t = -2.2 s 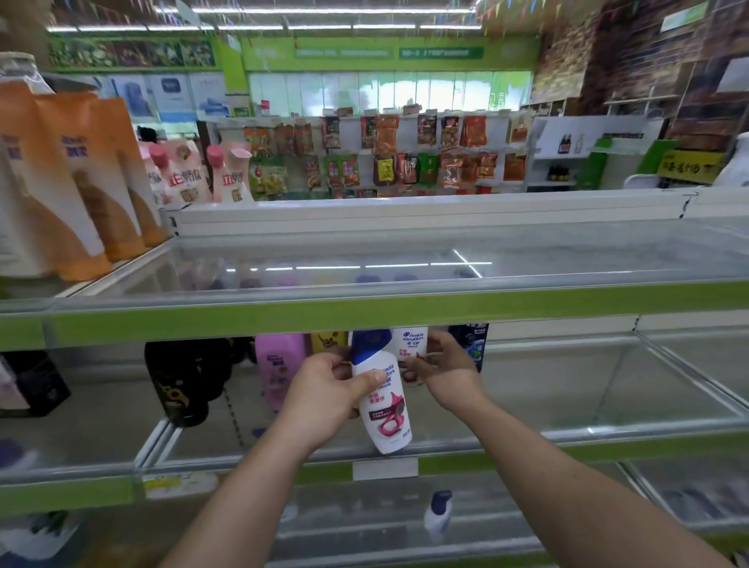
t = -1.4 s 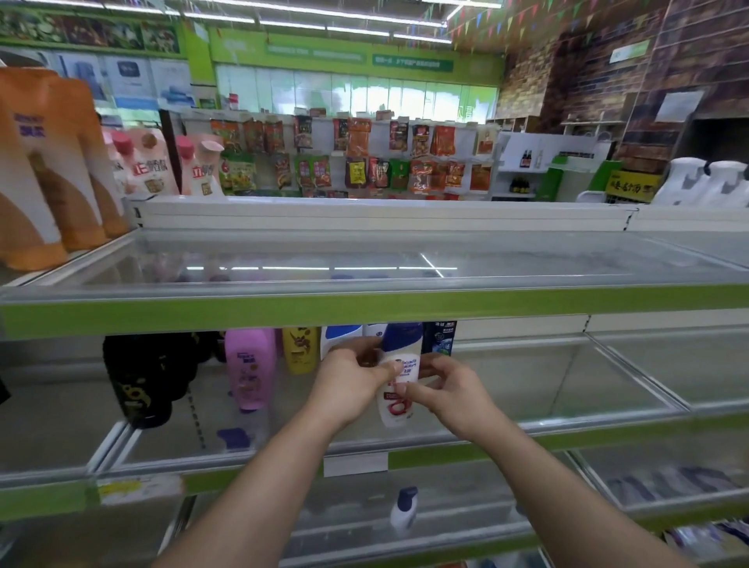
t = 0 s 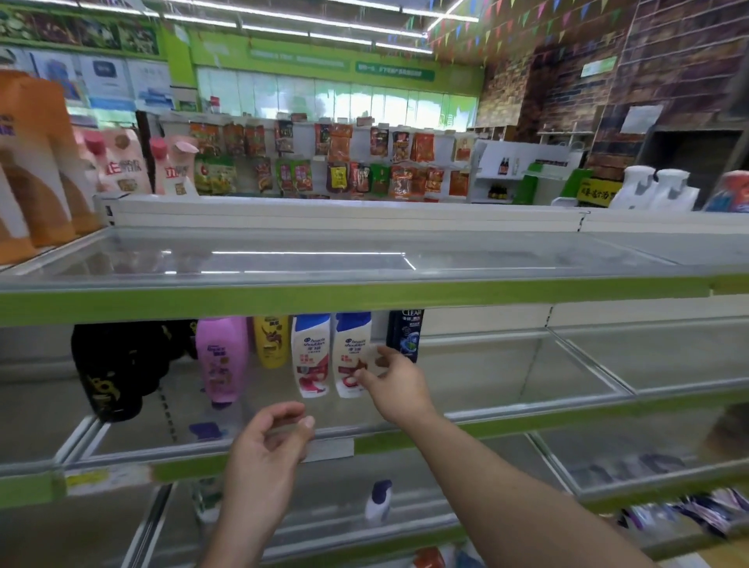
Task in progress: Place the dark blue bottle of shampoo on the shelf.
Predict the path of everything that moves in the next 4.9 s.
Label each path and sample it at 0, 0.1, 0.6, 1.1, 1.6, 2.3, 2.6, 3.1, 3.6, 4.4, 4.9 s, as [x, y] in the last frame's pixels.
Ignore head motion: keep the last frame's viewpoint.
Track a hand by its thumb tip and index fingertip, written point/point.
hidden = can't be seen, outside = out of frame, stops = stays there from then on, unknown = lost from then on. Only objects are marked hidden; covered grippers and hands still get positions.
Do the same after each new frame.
white Head & Shoulders bottle with blue cap: hidden hidden hidden outside outside outside outside outside outside outside [669, 526]
left hand: [313, 422]/[308, 408] [327, 443]/[323, 430] outside outside outside outside outside outside outside outside [645, 551]/[620, 515]
right hand: [358, 368]/[376, 347] [383, 382]/[392, 362] outside outside outside outside outside outside outside outside [683, 526]/[670, 485]

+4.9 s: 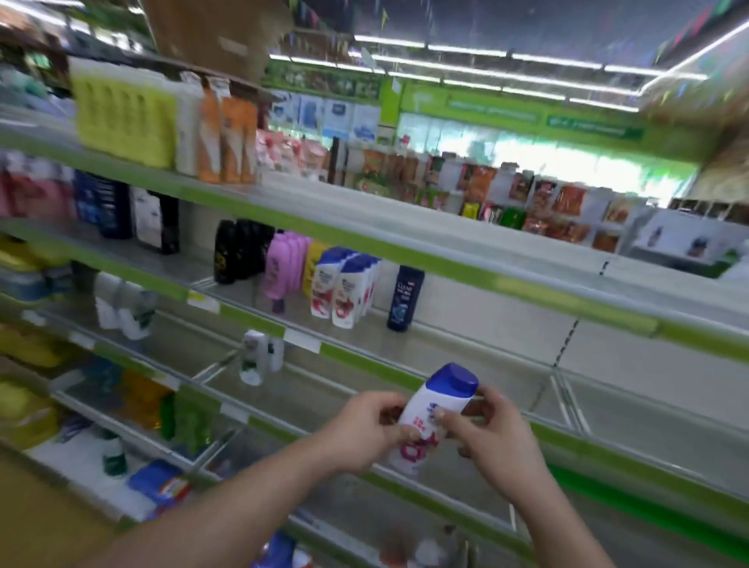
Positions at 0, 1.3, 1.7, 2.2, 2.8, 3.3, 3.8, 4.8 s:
white Head & Shoulders bottle with blue cap: [431, 416] [359, 282] [367, 290] [371, 288] [373, 284] stops
left hand: [416, 433]/[420, 415] [356, 319]/[362, 313] [345, 316]/[350, 308] [330, 310]/[336, 299] [327, 308]/[333, 297] [323, 314]/[328, 302] [321, 317]/[326, 305] [325, 448]/[340, 438]
right hand: [435, 414]/[446, 394] [375, 292]/[383, 286] [367, 318]/[380, 323] [377, 310]/[381, 322] [384, 309]/[387, 314] [391, 308]/[413, 316] [397, 305]/[408, 310] [437, 391]/[437, 392]

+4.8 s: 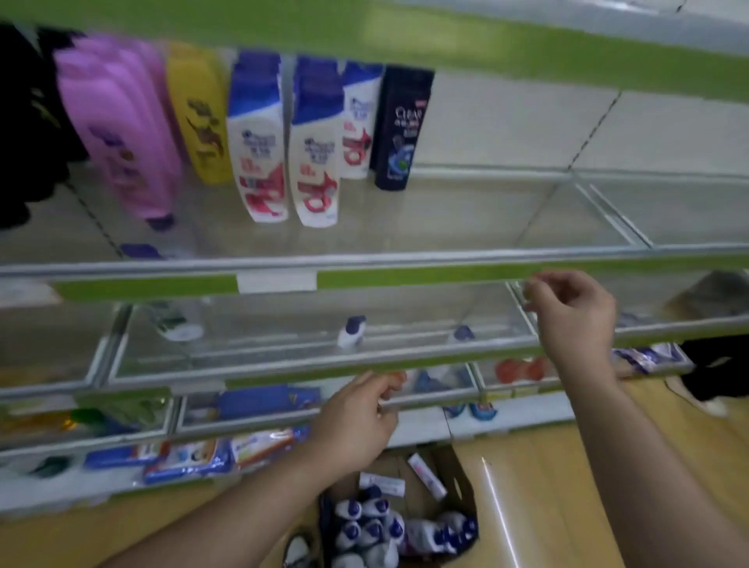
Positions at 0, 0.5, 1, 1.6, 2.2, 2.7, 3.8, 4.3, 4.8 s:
white and pink Clear bottle: [383, 484] [383, 484] [383, 484] [393, 484] [386, 485] [386, 486] [408, 477] hidden hidden
left hand: [395, 405]/[403, 381] [447, 527]/[442, 507] [429, 559]/[424, 541] [390, 477]/[386, 471] [372, 486]/[368, 482] [372, 485]/[370, 476] [415, 485]/[409, 477] unknown
right hand: [531, 280]/[528, 280] [537, 502]/[538, 501] [476, 522]/[477, 521] [429, 486]/[436, 477] [428, 495]/[435, 485] [422, 469]/[427, 459] [438, 475]/[443, 467] unknown

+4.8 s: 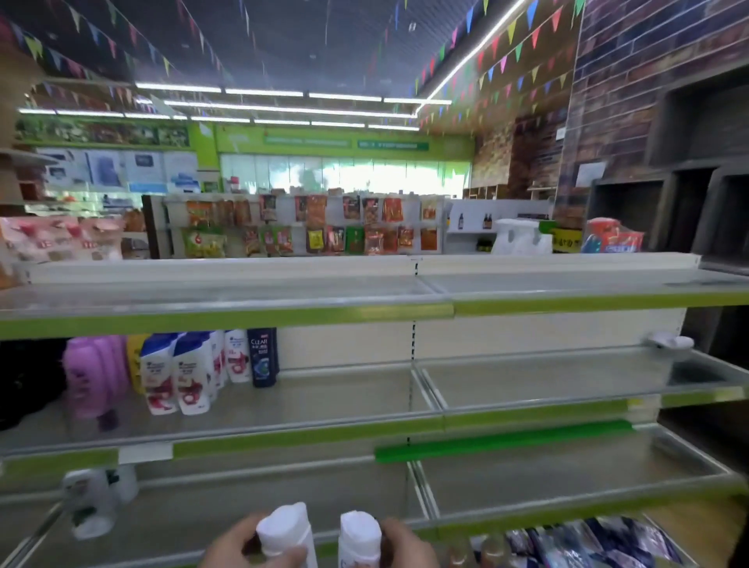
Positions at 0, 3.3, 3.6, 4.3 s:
white and pink Clear bottle: hidden [197, 440] [208, 434] [260, 383]

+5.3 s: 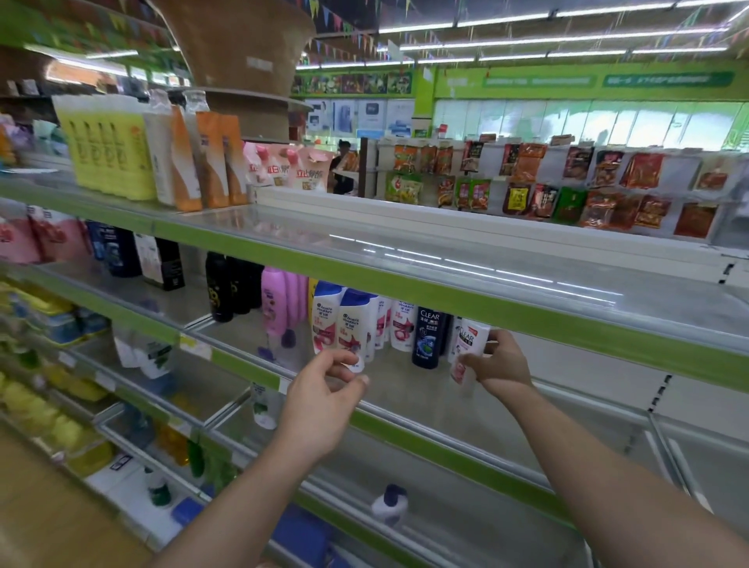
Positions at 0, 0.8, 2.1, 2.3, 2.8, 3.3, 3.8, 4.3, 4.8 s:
white and pink Clear bottle: [469, 351] [478, 352] [461, 347] [461, 347] [465, 346] [458, 344] [455, 345] [434, 340] [434, 340]
left hand: [365, 373]/[360, 359] [352, 382]/[346, 369] [338, 396]/[334, 381] [338, 392]/[334, 379] [335, 395]/[333, 382] [338, 402]/[336, 388] [319, 419]/[317, 404] [293, 467]/[289, 451] outside
right hand: [460, 358]/[479, 341] [462, 353]/[489, 344] [457, 354]/[467, 343] [454, 351]/[470, 345] [463, 354]/[467, 346] [455, 348]/[460, 344] [450, 354]/[465, 350] [459, 439]/[458, 435] outside

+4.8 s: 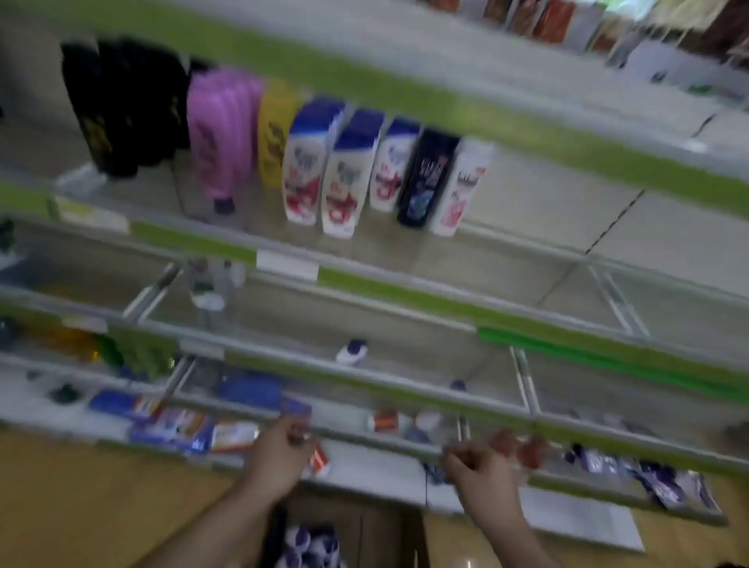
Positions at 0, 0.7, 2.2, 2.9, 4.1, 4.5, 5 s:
dark blue Clear bottle with green emblem: [274, 535] [274, 535] [282, 544] [285, 540] [308, 517] [347, 552] outside
dark blue Clear bottle with green emblem: hidden [344, 526] [339, 517] [342, 512] [356, 500] [403, 518] [541, 490]
left hand: [314, 444]/[309, 427] outside [301, 527]/[291, 535] [294, 525]/[289, 528] [317, 488]/[317, 486] [351, 506]/[351, 484] outside/[466, 506]
right hand: [445, 463]/[443, 465] outside [338, 523]/[341, 509] [340, 518]/[347, 502] [356, 504]/[360, 489] [404, 529]/[408, 501] [624, 557]/[611, 486]

